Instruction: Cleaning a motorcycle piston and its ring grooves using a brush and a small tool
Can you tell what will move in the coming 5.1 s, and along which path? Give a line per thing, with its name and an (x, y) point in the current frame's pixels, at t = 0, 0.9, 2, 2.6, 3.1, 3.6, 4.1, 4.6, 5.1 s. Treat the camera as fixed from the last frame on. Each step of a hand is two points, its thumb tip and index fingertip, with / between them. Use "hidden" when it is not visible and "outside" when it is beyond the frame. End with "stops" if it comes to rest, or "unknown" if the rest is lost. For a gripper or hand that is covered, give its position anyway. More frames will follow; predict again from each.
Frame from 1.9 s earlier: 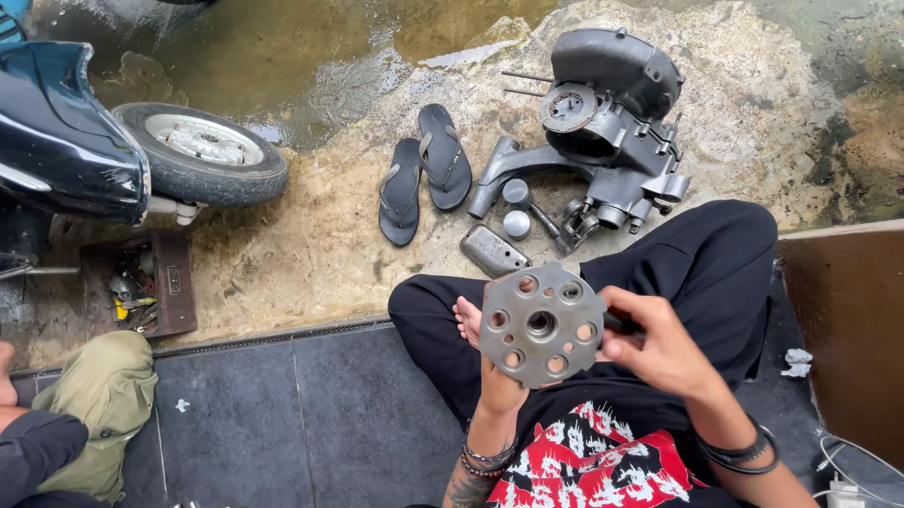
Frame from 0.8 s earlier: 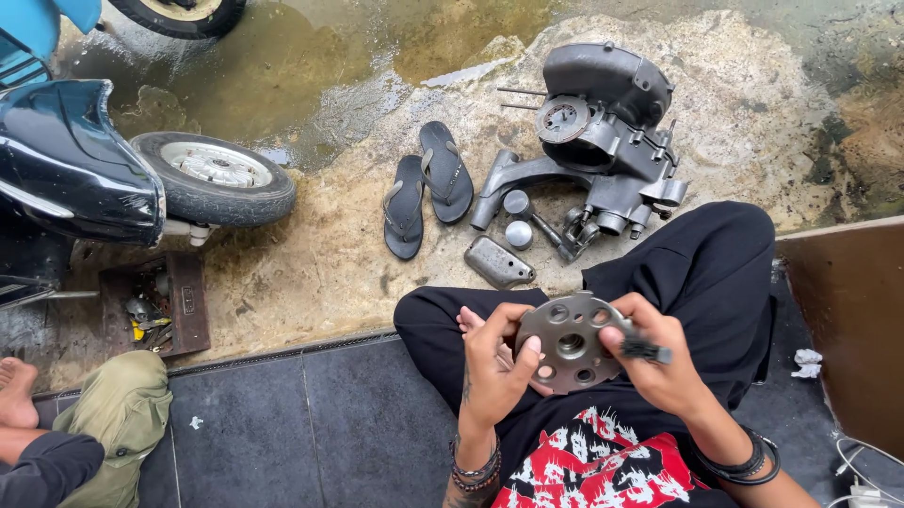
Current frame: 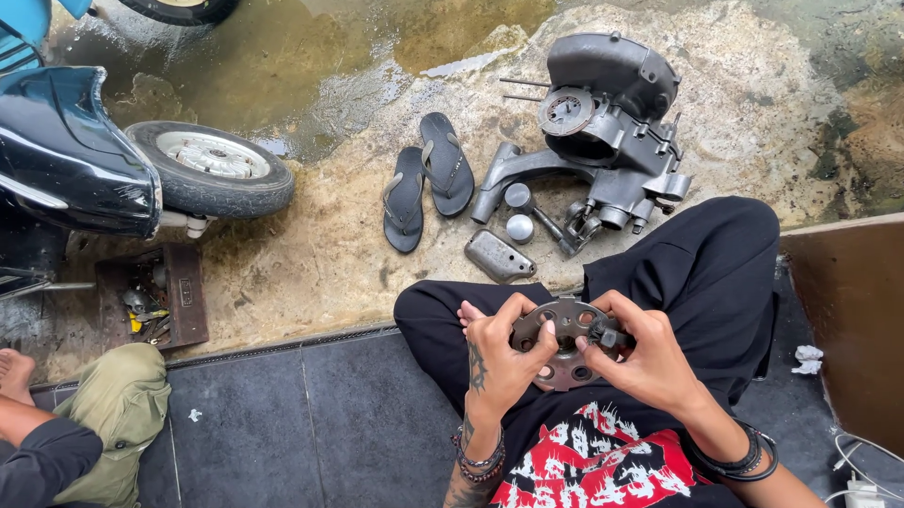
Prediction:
round perforated metal plate: (566, 343) (587, 353) (563, 315) (552, 307) (554, 306) (541, 308) (641, 282) (637, 297) (564, 310)
small black brush: (612, 339) (642, 339) (634, 279) (608, 359) (620, 324) (612, 325) (685, 296) (713, 279) (617, 339)
left hand: (549, 319)/(543, 320) (569, 350)/(558, 329) (555, 349)/(554, 318) (524, 351)/(521, 317) (527, 354)/(521, 319) (494, 358)/(536, 282) (601, 330)/(646, 261) (596, 336)/(644, 264) (530, 348)/(582, 280)
right hand: (588, 340)/(582, 320) (605, 335)/(592, 320) (650, 288)/(656, 254) (586, 350)/(585, 332) (605, 324)/(601, 311) (612, 325)/(619, 328) (685, 309)/(677, 343) (711, 294)/(710, 330) (623, 338)/(647, 366)

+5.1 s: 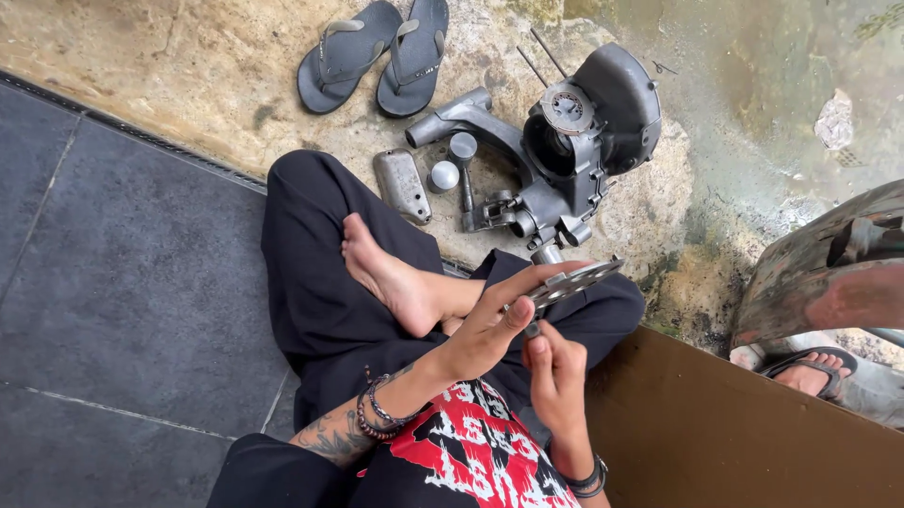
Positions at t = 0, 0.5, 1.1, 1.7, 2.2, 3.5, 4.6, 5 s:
round perforated metal plate: (568, 285) (562, 291) (583, 288) (565, 274) (576, 288) (568, 294) (547, 273) (592, 327)
small black brush: (534, 330) (561, 333) (539, 350) (520, 348) (532, 345) (537, 340) (556, 339) (633, 319)
left hand: (526, 304)/(584, 266) (529, 289)/(548, 264) (553, 295)/(573, 269) (539, 289)/(556, 264) (549, 303)/(565, 270) (546, 304)/(567, 281) (515, 286)/(532, 258) (563, 333)/(597, 316)
right hand: (548, 334)/(539, 365) (569, 335)/(558, 354) (557, 352)/(558, 356) (544, 350)/(537, 348) (547, 350)/(543, 347) (552, 350)/(549, 346) (558, 361)/(579, 329) (616, 341)/(650, 318)

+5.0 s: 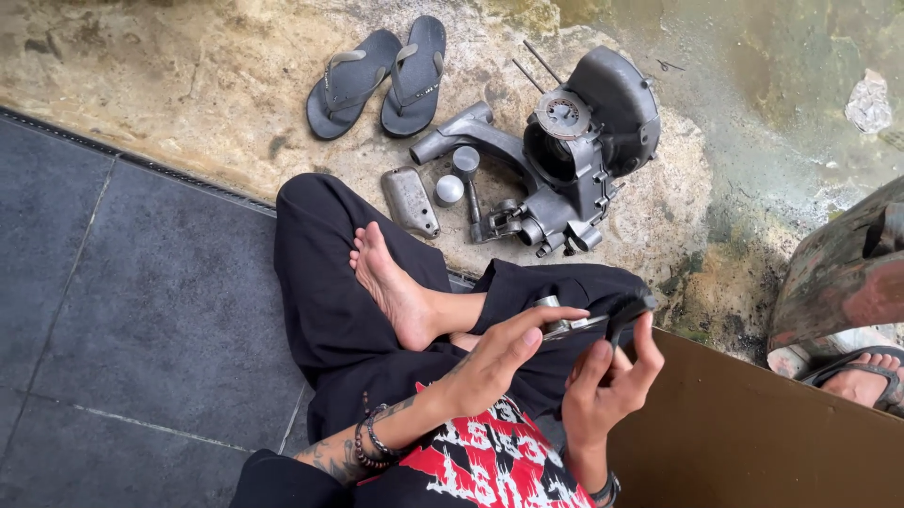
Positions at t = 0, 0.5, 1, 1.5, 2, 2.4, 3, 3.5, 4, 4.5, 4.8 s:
round perforated metal plate: (572, 326) (566, 335) (526, 337) (544, 349) (532, 323) (541, 333) (506, 300) (520, 319) (503, 306) (512, 307) (494, 292)
small black brush: (623, 317) (647, 325) (570, 319) (583, 305) (562, 324) (572, 311) (509, 343) (605, 311) (515, 341) (546, 320) (513, 326)
left hand: (540, 333)/(580, 315) (538, 317)/(568, 311) (522, 303)/(555, 298) (542, 334)/(567, 314) (522, 294)/(564, 279) (529, 313)/(564, 291) (493, 280)/(537, 259) (501, 292)/(550, 272) (487, 291)/(531, 260) (497, 274)/(533, 253) (503, 266)/(511, 240)
right hand: (606, 341)/(641, 316) (636, 352)/(663, 328) (570, 350)/(583, 316) (581, 338)/(597, 306) (562, 359)/(577, 324) (560, 346)/(578, 315) (514, 369)/(526, 339) (591, 339)/(609, 308) (520, 367)/(533, 338) (544, 350)/(553, 317) (534, 349)/(525, 330)

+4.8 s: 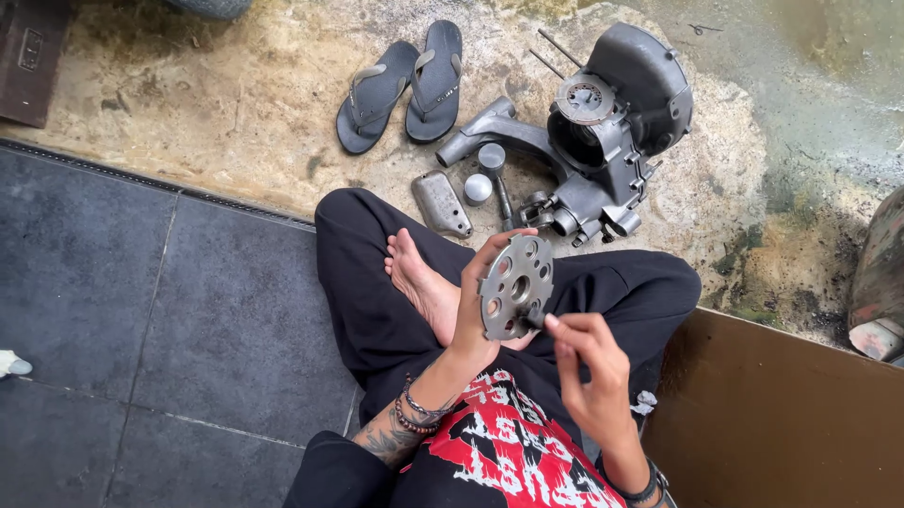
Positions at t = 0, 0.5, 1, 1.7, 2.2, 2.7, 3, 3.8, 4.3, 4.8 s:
round perforated metal plate: (516, 288) (524, 284) (543, 302) (555, 312) (523, 298) (520, 289) (525, 280) (529, 287) (545, 309) (539, 309)
small black brush: (538, 320) (540, 332) (560, 314) (567, 346) (537, 331) (528, 332) (509, 351) (518, 347) (574, 347) (551, 330)
left hand: (522, 262)/(529, 236) (515, 253)/(533, 232) (530, 273)/(548, 262) (545, 287)/(569, 278) (520, 261)/(536, 247) (510, 255)/(522, 248) (515, 257)/(525, 245) (525, 260)/(529, 241) (538, 273)/(570, 255) (540, 278)/(575, 263)
right hand: (562, 342)/(550, 323) (558, 349)/(551, 328) (567, 337)/(558, 311) (581, 371)/(578, 371) (539, 343)/(542, 335) (535, 341)/(538, 339) (526, 354)/(530, 352) (530, 342)/(532, 340) (560, 324)/(565, 320) (563, 337)/(570, 336)

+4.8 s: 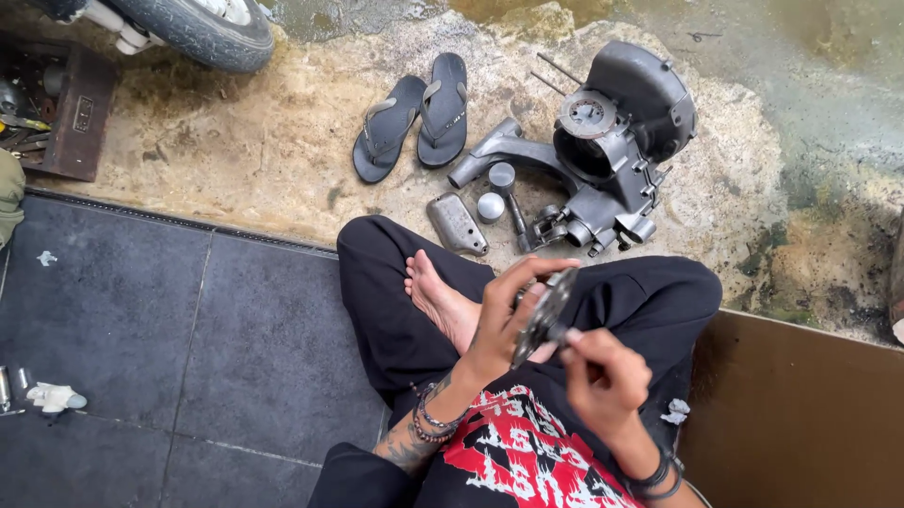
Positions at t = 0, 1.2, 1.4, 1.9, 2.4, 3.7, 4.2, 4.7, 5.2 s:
round perforated metal plate: (545, 317) (550, 336) (544, 337) (549, 337) (539, 322) (507, 275) (509, 255) (513, 242) (513, 242)
small black brush: (564, 339) (586, 323) (563, 345) (591, 309) (595, 315) (546, 293) (526, 243) (522, 244) (530, 256)
left hand: (543, 288)/(579, 271) (548, 303)/(581, 288) (547, 302)/(582, 285) (545, 300)/(579, 286) (525, 284)/(563, 261) (451, 252)/(455, 251) (509, 275)/(509, 268) (517, 275)/(525, 270) (514, 279)/(513, 275)
right hand: (576, 345)/(582, 343) (583, 343)/(591, 339) (579, 347)/(588, 344) (593, 321)/(603, 317) (598, 329)/(609, 315) (514, 287)/(524, 299) (514, 255)/(519, 260) (517, 252)/(530, 249) (494, 222)/(483, 196)

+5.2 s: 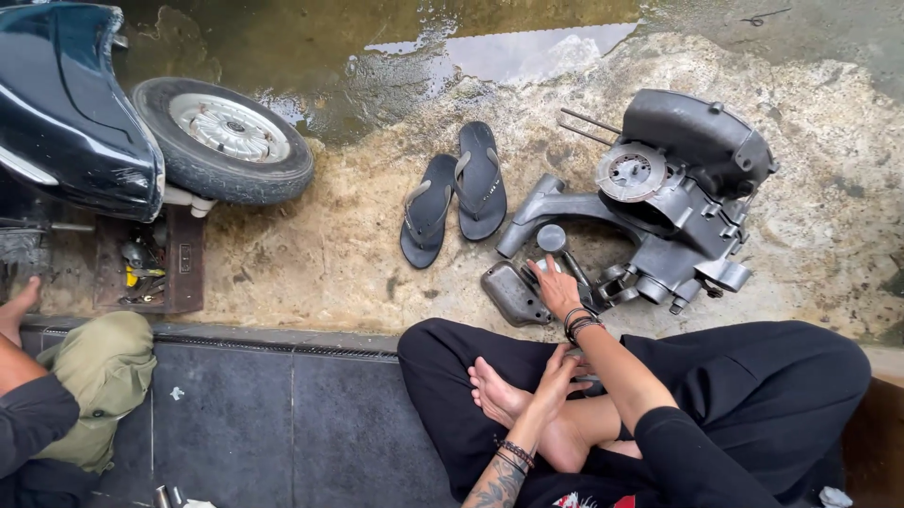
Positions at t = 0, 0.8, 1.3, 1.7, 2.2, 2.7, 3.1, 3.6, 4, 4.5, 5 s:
small black brush: (593, 329) (617, 422) outside outside outside outside outside outside outside outside outside
silver piston: (545, 268) (556, 406) outside outside outside outside outside outside outside outside outside
left hand: (580, 354)/(579, 346) (557, 420)/(576, 363) outside/(587, 449) outside/(540, 434) outside/(551, 461) outside/(572, 446) outside/(578, 460) outside/(595, 473) outside/(577, 453) outside/(578, 471) outside/(554, 443)
right hand: (548, 285)/(531, 260) (582, 477)/(593, 388) outside outside outside outside outside outside outside outside outside

